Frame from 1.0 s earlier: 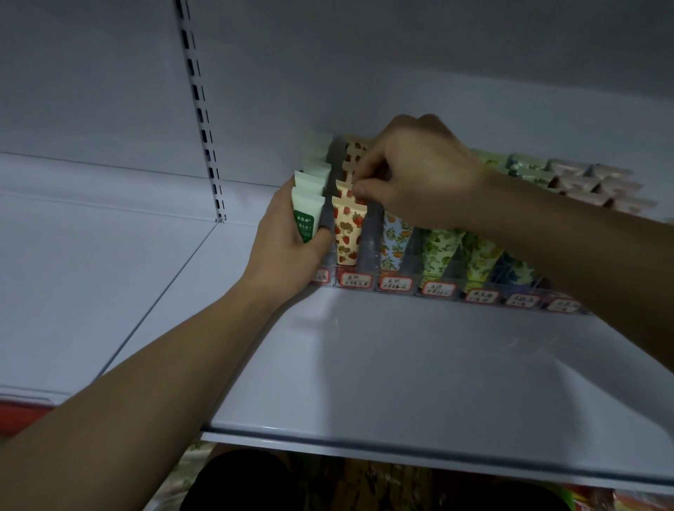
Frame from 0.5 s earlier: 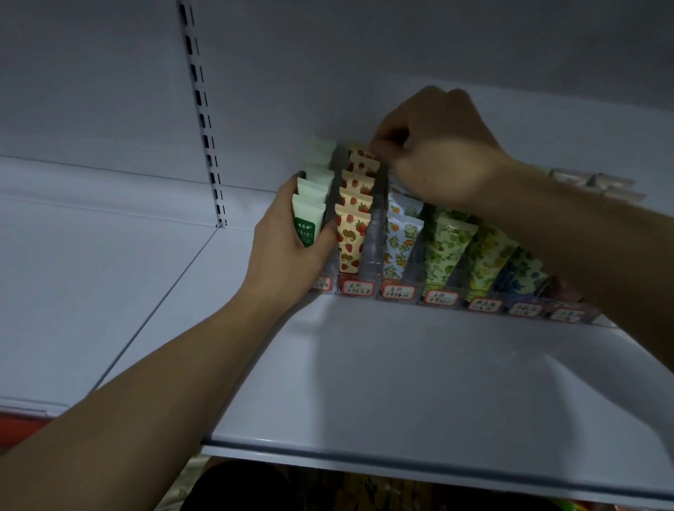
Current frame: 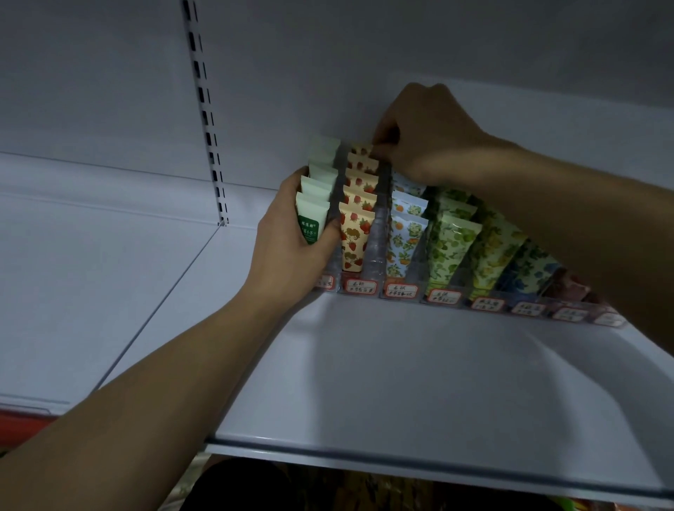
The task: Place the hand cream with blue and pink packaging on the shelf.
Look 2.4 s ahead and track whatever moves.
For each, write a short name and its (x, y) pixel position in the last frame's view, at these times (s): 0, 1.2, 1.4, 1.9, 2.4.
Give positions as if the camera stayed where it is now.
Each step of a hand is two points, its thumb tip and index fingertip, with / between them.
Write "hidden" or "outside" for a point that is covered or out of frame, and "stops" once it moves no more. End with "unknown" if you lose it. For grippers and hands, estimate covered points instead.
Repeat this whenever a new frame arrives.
left hand: (339, 217)/(319, 171) (327, 229)/(323, 213) (328, 222)/(325, 204) (329, 222)/(324, 198) (331, 229)/(320, 195)
right hand: (380, 143)/(377, 139) (321, 166)/(321, 159) (311, 145)/(315, 142) (334, 115)/(334, 120) (369, 90)/(360, 98)

